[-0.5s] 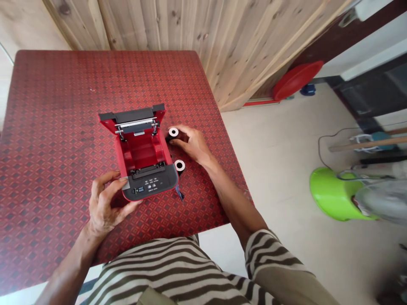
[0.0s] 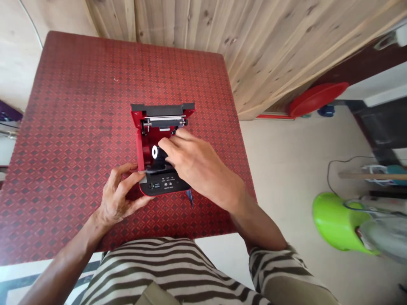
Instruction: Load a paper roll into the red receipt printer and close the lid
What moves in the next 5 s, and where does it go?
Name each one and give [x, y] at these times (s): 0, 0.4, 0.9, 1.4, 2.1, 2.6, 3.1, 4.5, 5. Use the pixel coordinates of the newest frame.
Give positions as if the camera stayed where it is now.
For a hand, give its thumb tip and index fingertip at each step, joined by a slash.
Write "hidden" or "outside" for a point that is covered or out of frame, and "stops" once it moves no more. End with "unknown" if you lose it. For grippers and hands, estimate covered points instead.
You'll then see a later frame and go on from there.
paper roll with black tail: [159, 152] [155, 154] [158, 153] [162, 152] hidden hidden hidden [152, 154] [206, 128]
left hand: [151, 192]/[141, 171] [151, 193]/[141, 172] [150, 194]/[141, 173] [135, 137]/[119, 91] [162, 203]/[162, 160] [161, 194]/[162, 164] [149, 192]/[143, 176] [149, 192]/[141, 173] [148, 191]/[141, 173]
right hand: [167, 153]/[160, 154] [160, 144]/[153, 150] [163, 168]/[154, 168] [167, 164]/[161, 166] [179, 178]/[167, 178] [201, 148]/[194, 147] [194, 146]/[188, 145] [157, 145]/[151, 149] [193, 141]/[199, 128]

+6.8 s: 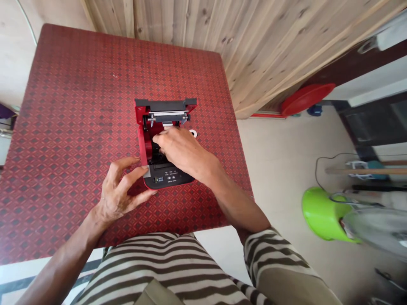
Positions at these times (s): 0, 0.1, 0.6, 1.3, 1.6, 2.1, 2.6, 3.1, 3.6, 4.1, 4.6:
paper roll with dark blue tail: [158, 147] [158, 147] [162, 149] hidden hidden hidden hidden [167, 153] [157, 146] [157, 144] [227, 144]
left hand: [153, 188]/[147, 168] [153, 188]/[147, 167] [145, 188]/[136, 151] [166, 198]/[165, 156] [163, 185]/[165, 159] [155, 186]/[148, 165] [153, 186]/[148, 168] [155, 186]/[148, 169] [154, 187]/[147, 166] [161, 185]/[149, 156] [157, 185]/[150, 156]
right hand: [163, 141]/[157, 147] [164, 141]/[158, 147] [166, 165]/[160, 166] [179, 176]/[173, 175] [188, 172]/[184, 164] [200, 149]/[196, 152] [200, 149]/[195, 152] [214, 143]/[208, 144] [163, 139]/[155, 140] [164, 142]/[156, 141] [212, 158]/[220, 143]

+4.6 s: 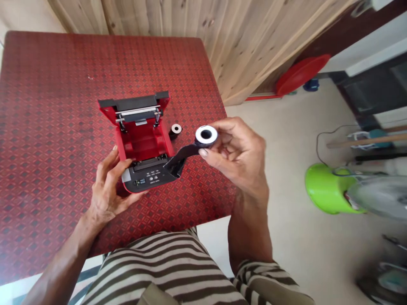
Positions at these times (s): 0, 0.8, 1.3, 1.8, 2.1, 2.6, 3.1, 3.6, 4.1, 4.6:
red and black receipt printer with hinged lid: [142, 146] [141, 144] [144, 146] [148, 146] [148, 145] [144, 146] [145, 147] [149, 150] stops
paper roll with black tail: [176, 131] [174, 130] [167, 155] [144, 148] [144, 148] [145, 147] [143, 148] hidden hidden hidden
paper roll with dark blue tail: [205, 137] [184, 157] stops
left hand: [145, 187]/[130, 159] [144, 188]/[130, 159] [142, 189]/[129, 159] [143, 191]/[127, 159] [143, 189]/[127, 159] [112, 166]/[84, 103] [120, 137]/[114, 88] [138, 186]/[137, 142] [151, 193]/[145, 160] [142, 193]/[130, 178]
right hand: [192, 154]/[198, 137] [177, 140]/[173, 126] [173, 156]/[157, 146] [145, 142]/[145, 148] [150, 145]/[141, 151] [148, 168]/[147, 172] [152, 154]/[150, 161] [159, 173]/[146, 179] [164, 170]/[151, 172] [180, 141]/[176, 144]

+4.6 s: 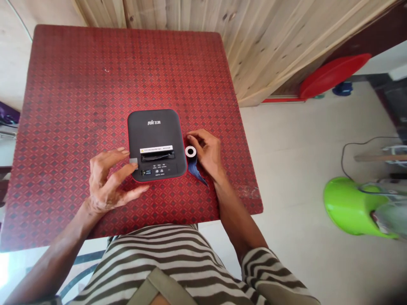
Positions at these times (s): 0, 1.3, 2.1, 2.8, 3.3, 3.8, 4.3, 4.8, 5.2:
red and black receipt printer with hinged lid: [156, 145] [155, 138] stops
paper roll with black tail: hidden [153, 137] [149, 135] [187, 121] stops
paper roll with dark blue tail: [191, 153] [191, 153] [191, 153] [191, 153] [190, 151] [150, 142] [150, 145] [148, 142] [152, 140]
left hand: [147, 183]/[138, 166] [146, 180]/[136, 161] [146, 179]/[135, 160] [145, 178]/[136, 160] [145, 178]/[136, 159] [145, 181]/[136, 160] [144, 182]/[136, 161] [138, 185]/[125, 154] [140, 130]/[130, 72]
right hand: [189, 137]/[185, 139] [164, 138]/[158, 142] [156, 134]/[145, 133] [180, 127]/[186, 119] [190, 159]/[187, 149] [158, 140]/[150, 141] [154, 135]/[150, 140] [154, 160]/[149, 161] [162, 159]/[156, 163]

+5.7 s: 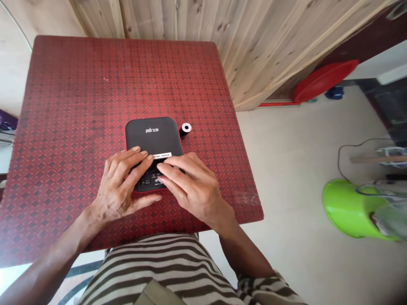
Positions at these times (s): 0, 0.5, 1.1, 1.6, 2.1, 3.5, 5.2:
red and black receipt printer with hinged lid: [154, 152] [154, 154] [156, 154] [156, 154] [154, 153] [151, 145] [153, 144]
paper roll with dark blue tail: hidden hidden hidden hidden [154, 150] [187, 145] hidden
left hand: [159, 195]/[154, 160] [158, 187]/[156, 161] [149, 188]/[127, 164] [148, 187]/[133, 171] [147, 188]/[132, 171] [151, 188]/[135, 161] [150, 189]/[132, 158]
right hand: [163, 176]/[154, 170] [192, 141]/[185, 140] [181, 145]/[175, 147] [182, 145]/[176, 150] [183, 143]/[177, 149] [185, 159]/[188, 142] unknown

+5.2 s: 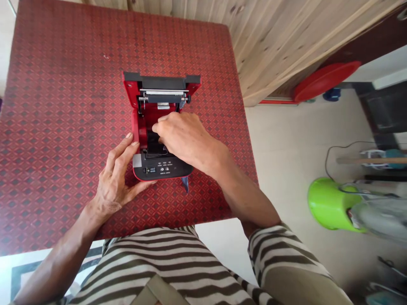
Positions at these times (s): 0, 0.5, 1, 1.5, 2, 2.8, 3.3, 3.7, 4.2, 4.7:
red and black receipt printer with hinged lid: [160, 130] [160, 130] [160, 129] [162, 138] [160, 139] [161, 141] [162, 142] [162, 134] [161, 131] [157, 132]
paper roll with black tail: hidden [156, 139] [159, 136] hidden hidden hidden hidden [161, 136] [154, 136] [205, 108]
left hand: [155, 179]/[138, 144] [154, 176]/[139, 144] [138, 164]/[109, 87] [156, 189]/[155, 135] [157, 178]/[158, 146] [146, 176]/[138, 161] [145, 176]/[136, 159] [148, 177]/[139, 159] [146, 177]/[138, 157] [145, 176]/[138, 156]

